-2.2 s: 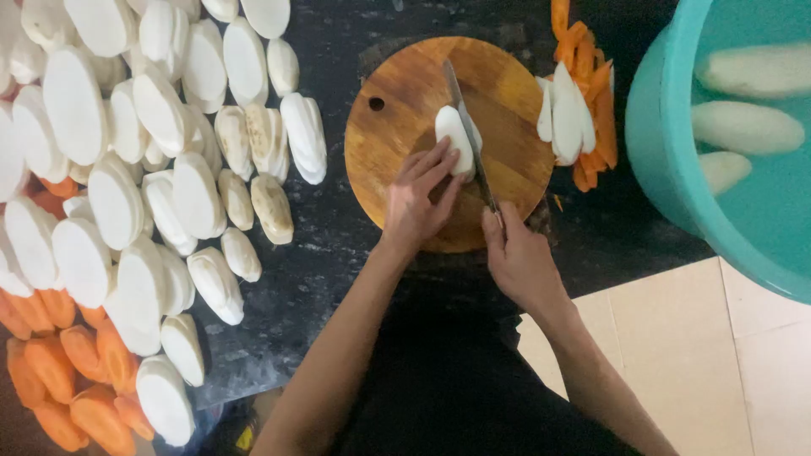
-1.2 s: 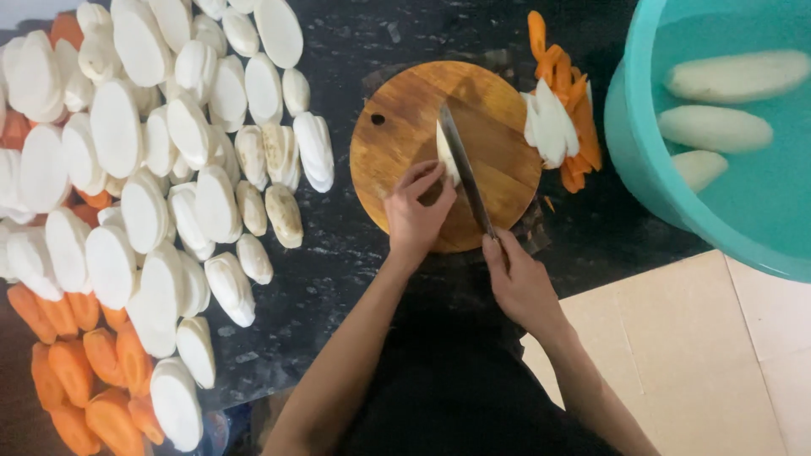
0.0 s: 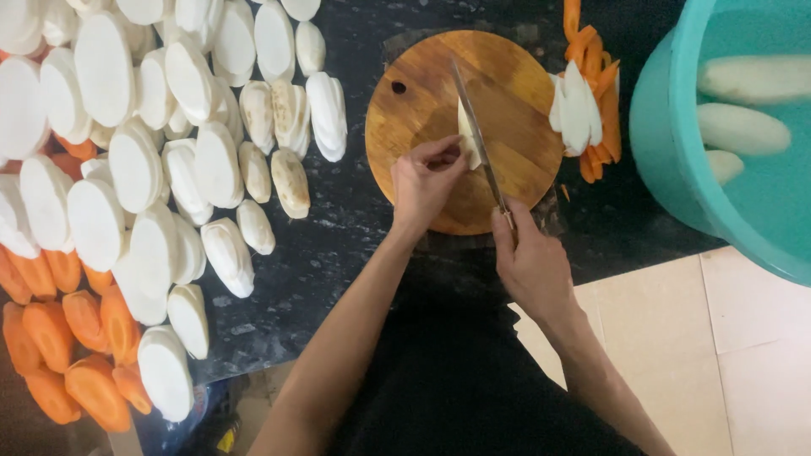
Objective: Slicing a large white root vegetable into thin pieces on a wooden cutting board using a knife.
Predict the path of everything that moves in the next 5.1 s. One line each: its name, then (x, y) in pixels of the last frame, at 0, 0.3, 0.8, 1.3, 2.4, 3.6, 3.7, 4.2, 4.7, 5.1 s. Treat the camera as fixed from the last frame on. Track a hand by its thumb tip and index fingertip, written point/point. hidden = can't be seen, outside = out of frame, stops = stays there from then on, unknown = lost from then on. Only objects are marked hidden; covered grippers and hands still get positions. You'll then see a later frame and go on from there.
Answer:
cleaver with wooden handle: (479, 137) (483, 165) (472, 137) (480, 135) (474, 153) (512, 186) (505, 190) (483, 185) (382, 151) (318, 107)
small white radish piece: (468, 136) (466, 134) (467, 141) (465, 137) (470, 133) (478, 134) (481, 131) (462, 109) (319, 60) (260, 18)
left hand: (468, 158)/(459, 137) (468, 158)/(459, 138) (464, 148)/(454, 128) (473, 158)/(462, 137) (465, 162)/(461, 152) (473, 161)/(463, 139) (483, 153)/(465, 130) (479, 140)/(457, 117) (350, 87)/(315, 65) (287, 40)/(252, 10)
right hand: (492, 213)/(498, 199) (496, 242)/(501, 228) (488, 205)/(492, 192) (493, 212)/(495, 196) (487, 229)/(494, 210) (532, 247)/(516, 242) (527, 246)/(508, 246) (505, 230)/(487, 223) (400, 181)/(389, 178) (334, 131)/(327, 132)

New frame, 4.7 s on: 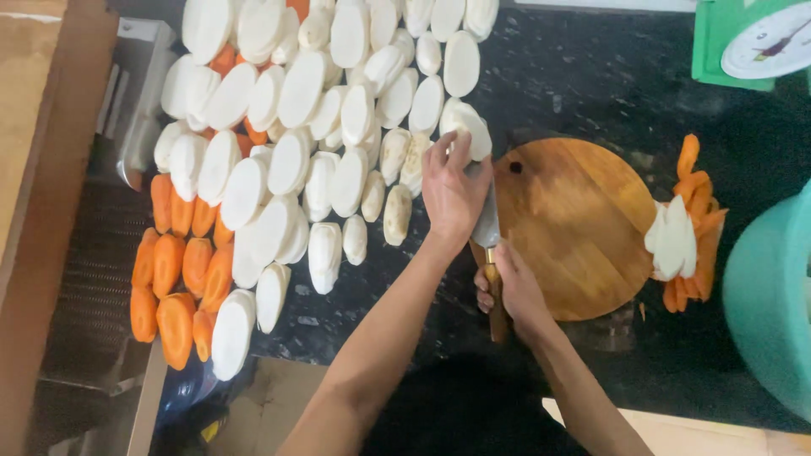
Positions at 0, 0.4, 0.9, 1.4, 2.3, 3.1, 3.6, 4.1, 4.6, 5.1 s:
cleaver with wooden handle: (488, 215) (449, 163) (443, 88) (538, 117) (562, 162) (643, 248) (686, 222) (617, 226) (607, 255) (607, 225)
small white radish piece: (465, 129) (428, 78) (424, 3) (458, 18) stops
long peeled white radish: outside outside outside outside outside (561, 231) (575, 236) stops
left hand: (486, 157)/(467, 132) (447, 107)/(432, 80) (437, 43)/(437, 30) (482, 28)/outside outside (598, 220)/(552, 188) (602, 217)/(575, 186) (604, 223)/(576, 201) (605, 224)/(577, 198) (598, 221)/(574, 197)
right hand: (497, 245)/(483, 239) (456, 186)/(445, 184) (453, 100)/(444, 109) (546, 169)/(531, 166) (605, 222)/(604, 218) (633, 313)/(642, 297) (640, 289)/(662, 274) (612, 291)/(609, 277) (607, 334)/(603, 315) (605, 289)/(605, 282)

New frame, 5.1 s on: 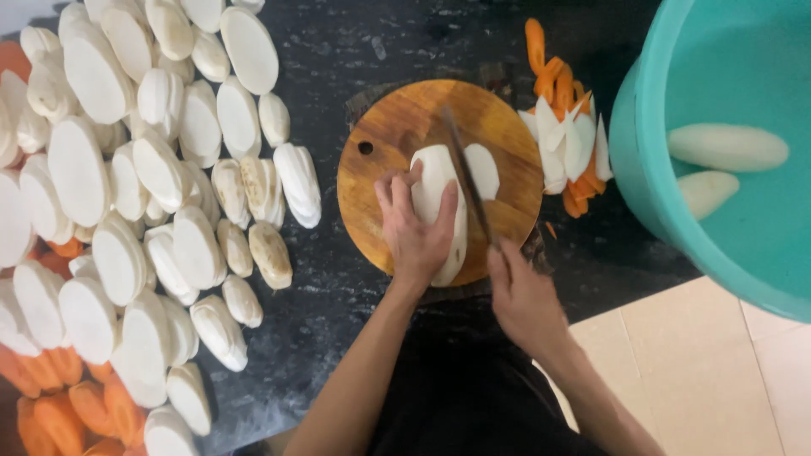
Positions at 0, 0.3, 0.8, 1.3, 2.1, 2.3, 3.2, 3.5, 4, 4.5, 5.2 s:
cleaver with wooden handle: (469, 181) (461, 177) (470, 206) (465, 182) (469, 206) (452, 172) (456, 191) (462, 194) (457, 193) (469, 202) (533, 220)
long peeled white radish: (440, 212) (439, 211) (439, 210) (439, 210) (439, 210) (442, 210) (440, 212) (440, 211) (438, 211) (438, 217) (407, 176)
left hand: (454, 186)/(422, 170) (456, 186)/(423, 174) (455, 186)/(423, 170) (451, 185)/(422, 167) (451, 185)/(423, 170) (453, 185)/(423, 169) (451, 188)/(421, 183) (447, 189)/(420, 173) (447, 188)/(420, 180) (441, 196)/(410, 185) (517, 210)/(502, 171)
right hand: (488, 254)/(492, 235) (487, 260)/(484, 236) (499, 293)/(498, 271) (493, 256)/(490, 235) (500, 290)/(496, 265) (474, 245)/(472, 230) (487, 275)/(484, 250) (497, 287)/(494, 264) (482, 272)/(479, 254) (498, 271)/(494, 253) (566, 274)/(539, 274)

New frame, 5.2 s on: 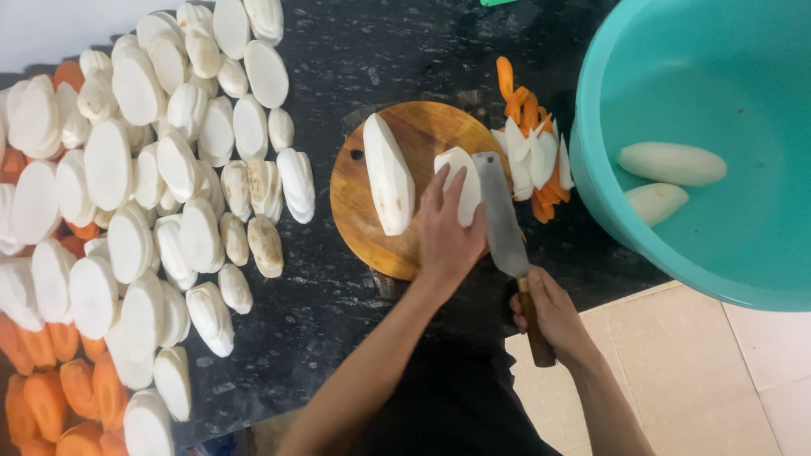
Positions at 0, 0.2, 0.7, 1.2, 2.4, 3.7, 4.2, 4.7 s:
cleaver with wooden handle: (502, 222) (488, 239) (501, 213) (490, 192) (447, 186) (442, 195) (436, 183) (439, 183)
long peeled white radish: (389, 175) (389, 175) (389, 175) (389, 175) (420, 203) (425, 199) stops
stack of short radish slices: (459, 182) (452, 176) (440, 175) (237, 95) stops
left hand: (481, 203)/(466, 166) (483, 187)/(451, 164) (448, 189)/(419, 159) (229, 98)/(205, 90) (424, 192)/(406, 169) (429, 192)/(413, 172) stops
right hand: (531, 270)/(508, 273) (503, 267)/(485, 268) (529, 277)/(520, 268) (517, 249)/(511, 252) (461, 256)/(468, 230) (463, 277)/(466, 250) (450, 258)/(464, 241) (450, 252)/(459, 238)

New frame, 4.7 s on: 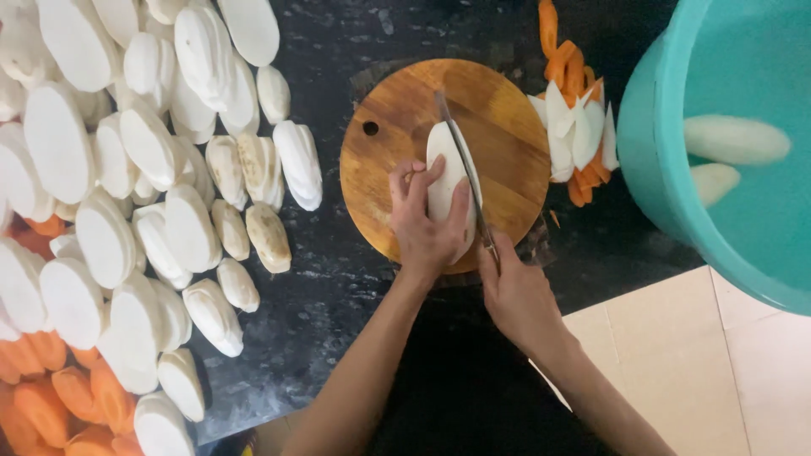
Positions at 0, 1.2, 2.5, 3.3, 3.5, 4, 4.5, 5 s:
cleaver with wooden handle: (466, 168) (479, 205) (449, 157) (460, 176) (452, 159) (485, 175) (463, 181) (462, 179)
left hand: (466, 184)/(443, 160) (460, 190)/(444, 173) (454, 185)/(431, 166) (455, 186)/(436, 166) (457, 187)/(436, 168) (455, 190)/(438, 171) (456, 191)/(440, 181) (454, 191)/(439, 179)
right hand: (480, 252)/(486, 230) (510, 301)/(504, 271) (466, 242)/(471, 208) (474, 257)/(478, 227) (473, 240)/(478, 205) (504, 270)/(509, 233) (492, 269)/(493, 239) (489, 271)/(492, 245)

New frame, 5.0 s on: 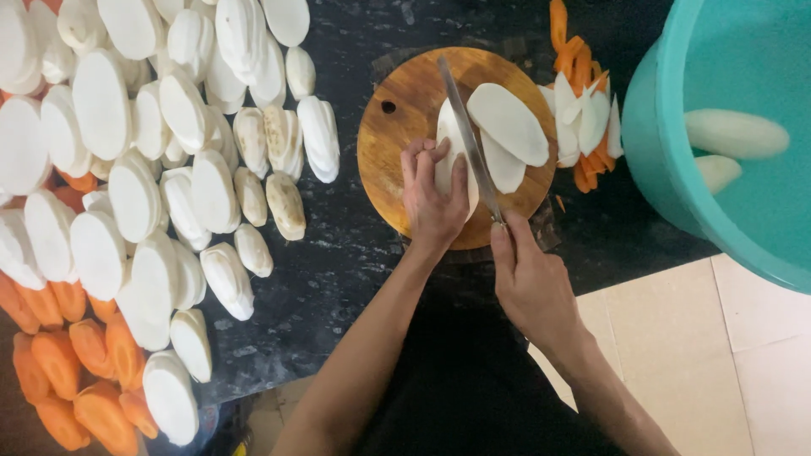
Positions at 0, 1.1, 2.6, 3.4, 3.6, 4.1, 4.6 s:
cleaver with wooden handle: (470, 142) (463, 129) (480, 171) (549, 181) (558, 192) (530, 198) (498, 189)
long peeled white radish: (456, 158) (454, 155) (446, 163) (409, 136) stops
stack of long oval radish slices: (507, 132) (507, 132) (507, 132) (487, 149) (494, 139) (505, 127) (463, 110)
left hand: (462, 158)/(449, 147) (466, 158)/(450, 141) (472, 167)/(440, 164) (518, 187)/(479, 150) (526, 163)/(480, 126) (523, 161)/(529, 134) (485, 148)/(466, 111)
right hand: (493, 227)/(497, 210) (482, 210)/(489, 205) (500, 239)/(503, 223) (559, 257)/(565, 234) (578, 255)/(558, 250) (547, 239)/(531, 231) (516, 228)/(508, 244)

